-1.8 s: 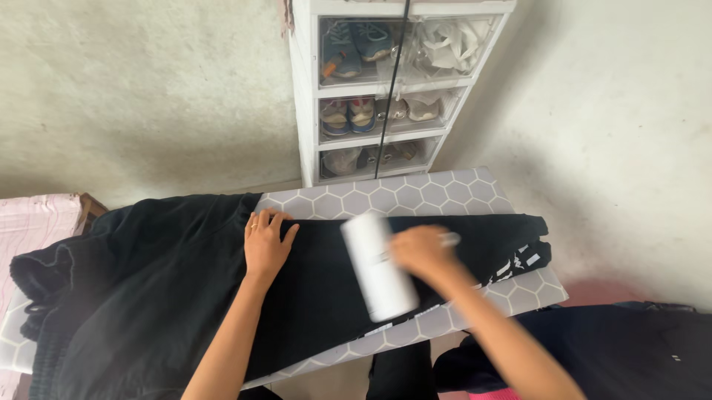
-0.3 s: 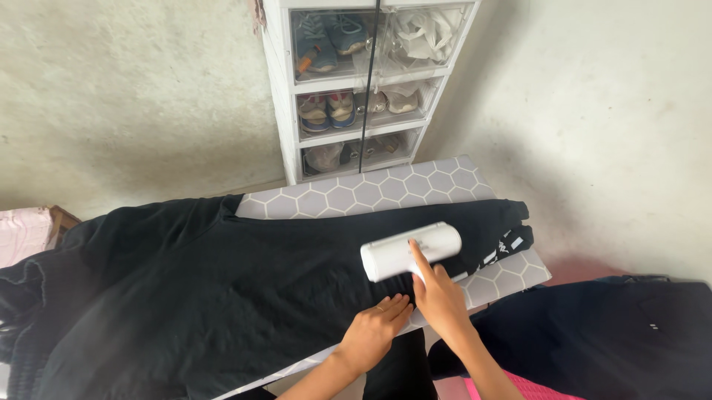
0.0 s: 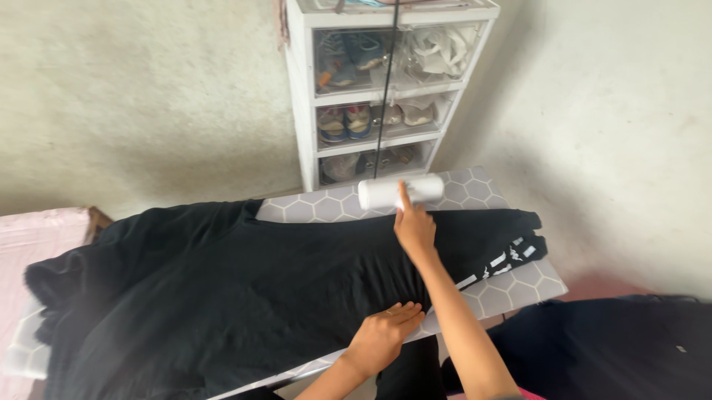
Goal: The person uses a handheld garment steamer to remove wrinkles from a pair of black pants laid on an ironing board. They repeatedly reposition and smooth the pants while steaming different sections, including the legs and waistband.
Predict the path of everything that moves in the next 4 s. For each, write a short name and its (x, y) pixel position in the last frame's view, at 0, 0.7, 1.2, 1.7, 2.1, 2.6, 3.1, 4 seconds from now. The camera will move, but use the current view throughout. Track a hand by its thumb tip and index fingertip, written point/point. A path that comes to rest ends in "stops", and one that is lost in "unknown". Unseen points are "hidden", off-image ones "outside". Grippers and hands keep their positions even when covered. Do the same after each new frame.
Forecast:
white handheld garment steamer (roller-shaped): (402, 193) (385, 204) (424, 269) (407, 173) (484, 203) (377, 251) (427, 223) (377, 266)
black pants with white side stripes: (239, 291) (239, 291) (239, 291) (239, 291) (240, 292) (222, 292) stops
left hand: (402, 328)/(419, 313) (399, 331)/(421, 310) (406, 334)/(425, 309) (374, 296)/(378, 288) (337, 241)/(316, 228) (379, 314)/(356, 260) (347, 283)/(328, 246) (358, 302)/(322, 242)
right hand: (397, 210)/(401, 179) (385, 223)/(386, 191) (430, 290)/(427, 256) (413, 196)/(437, 163) (478, 206)/(479, 181) (390, 234)/(377, 213) (441, 211)/(434, 193) (392, 243)/(361, 232)

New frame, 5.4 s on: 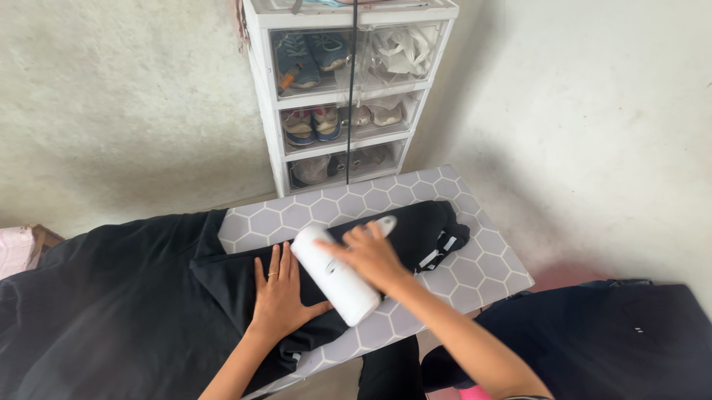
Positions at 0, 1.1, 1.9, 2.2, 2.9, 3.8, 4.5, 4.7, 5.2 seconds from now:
white handheld garment steamer (roller-shaped): (337, 273) (447, 222) (446, 234) (454, 219) (484, 216) (486, 211) (512, 222) (478, 238) (489, 222)
left hand: (332, 307)/(290, 251) (333, 307)/(290, 249) (332, 308)/(290, 250) (337, 307)/(306, 257) (365, 322)/(314, 259) (316, 271)/(301, 245) (347, 286)/(323, 244) (345, 283)/(321, 245) (343, 279)/(320, 242)
right hand: (352, 249)/(326, 238) (456, 211)/(441, 193) (456, 226)/(441, 204) (475, 213)/(456, 186) (509, 209)/(492, 185) (503, 207)/(487, 183) (526, 220)/(509, 195) (494, 231)/(474, 207) (504, 218)/(486, 192)

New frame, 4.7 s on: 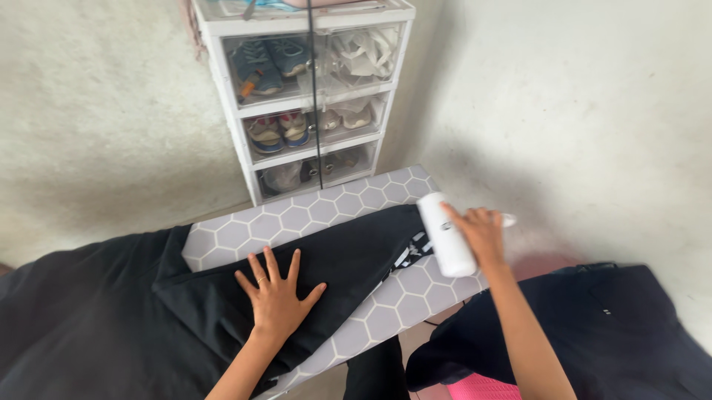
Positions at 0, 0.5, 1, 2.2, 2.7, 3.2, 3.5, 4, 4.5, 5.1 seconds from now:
white handheld garment steamer (roller-shaped): (448, 233) (458, 217) (311, 272) (456, 185) (406, 192) (405, 188) (405, 188) (405, 188) (405, 188) (428, 186)
black pants with white side stripes: (167, 313) (167, 313) (167, 313) (167, 313) (108, 370) (129, 344) (113, 346) (127, 345) (141, 295) (180, 304)
left hand: (322, 287)/(295, 251) (320, 283)/(294, 249) (319, 301)/(270, 250) (321, 308)/(271, 247) (227, 349)/(221, 364) (192, 244)/(183, 232) (180, 303)/(185, 282) (147, 394)/(141, 377) (138, 379)/(152, 338) (289, 332)/(286, 304)
right hand: (466, 225)/(445, 202) (475, 211)/(456, 188) (322, 249)/(299, 239) (473, 199)/(479, 167) (364, 212)/(379, 172) (254, 245)/(254, 220) (234, 239)/(244, 207) (220, 201)/(218, 197) (341, 132)/(344, 122) (417, 212)/(435, 200)

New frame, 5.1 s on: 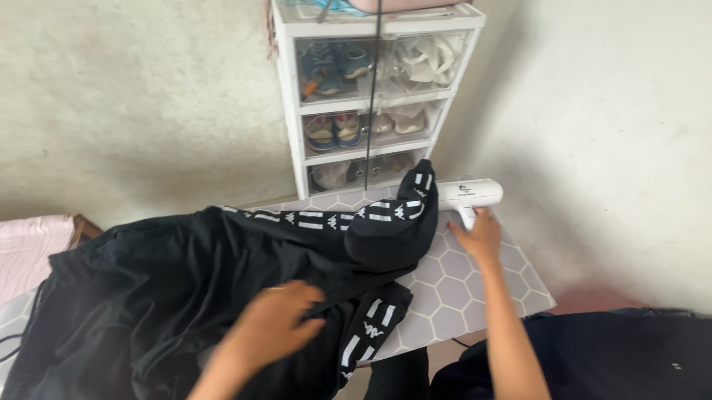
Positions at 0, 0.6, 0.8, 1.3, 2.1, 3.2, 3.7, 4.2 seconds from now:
white handheld garment steamer (roller-shaped): (467, 197) (496, 185) (499, 187) (530, 203) (539, 224) (518, 189) (485, 182) (252, 244)
black pants with white side stripes: (211, 289) (211, 289) (231, 273) (259, 269) (256, 277) (289, 278) (248, 290) (276, 291)
left hand: (317, 326)/(316, 298) (438, 268)/(430, 248) (430, 210)/(421, 194) (459, 182)/(452, 180) (425, 310)/(434, 259) (323, 190)/(318, 194) (266, 219)/(252, 198) (125, 303)/(76, 306)
right hand: (453, 223)/(473, 212) (479, 206)/(478, 212) (477, 208)/(479, 210) (492, 199)/(489, 200) (524, 255)/(529, 252) (513, 214)/(521, 210) (491, 194)/(497, 183) (274, 225)/(260, 221)

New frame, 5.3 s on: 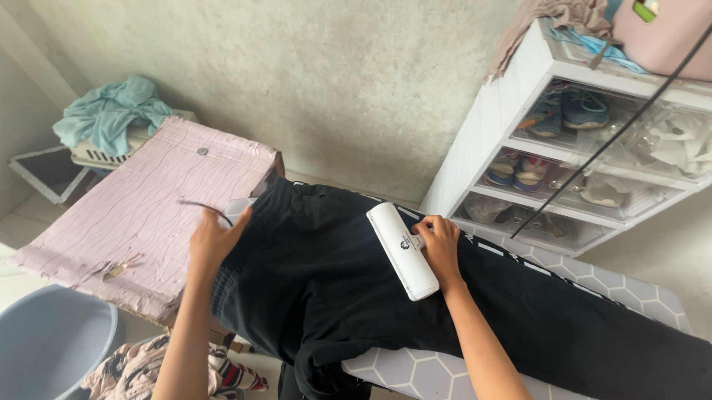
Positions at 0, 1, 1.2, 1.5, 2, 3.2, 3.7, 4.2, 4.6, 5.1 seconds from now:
white handheld garment steamer (roller-shaped): (404, 250) (404, 250) (405, 249) (401, 249) (307, 240) (481, 280) (402, 242) (412, 255) (448, 244) (524, 297)
black pants with white side stripes: (378, 294) (370, 295) (368, 289) stops
left hand: (249, 218)/(222, 217) (300, 206)/(276, 193) (278, 182)/(265, 184) (297, 197)/(295, 180) (291, 217)/(295, 200) (295, 214)/(268, 200) (292, 211)/(261, 203) (292, 212)/(260, 202) (326, 232)/(325, 209) (336, 240)/(336, 216)
right hand: (418, 243)/(413, 232) (417, 243)/(410, 230) (416, 240)/(412, 231) (411, 240)/(412, 230) (325, 224)/(325, 224) (503, 272)/(496, 266) (422, 230)/(430, 228) (436, 243)/(436, 239) (472, 239)/(467, 237) (551, 291)/(546, 287)

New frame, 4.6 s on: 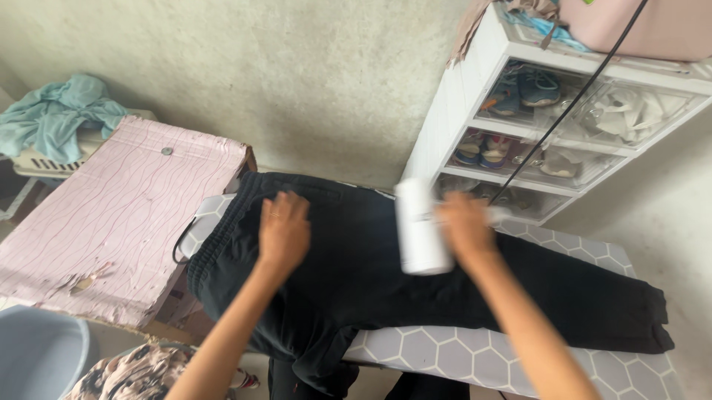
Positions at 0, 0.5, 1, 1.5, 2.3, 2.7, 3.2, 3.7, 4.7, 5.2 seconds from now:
white handheld garment steamer (roller-shaped): (424, 226) (496, 268) (348, 281) (474, 267) (417, 270) (481, 323) (411, 238) (428, 196) (399, 258) (540, 260)
left hand: (304, 225)/(301, 202) (315, 232)/(312, 209) (305, 228)/(311, 206) (317, 223)/(330, 214) (355, 216)/(362, 202) (355, 214)/(359, 197) (403, 312)/(353, 253) (362, 273)/(354, 247) (355, 223)/(359, 202) (356, 219)/(358, 200)
right hand: (446, 219)/(441, 217) (519, 259)/(514, 256) (373, 270)/(372, 268) (490, 299)/(502, 270) (446, 294)/(426, 264) (514, 343)/(481, 311) (412, 267)/(416, 236) (447, 218)/(449, 191) (424, 243)/(423, 242) (569, 259)/(568, 253)

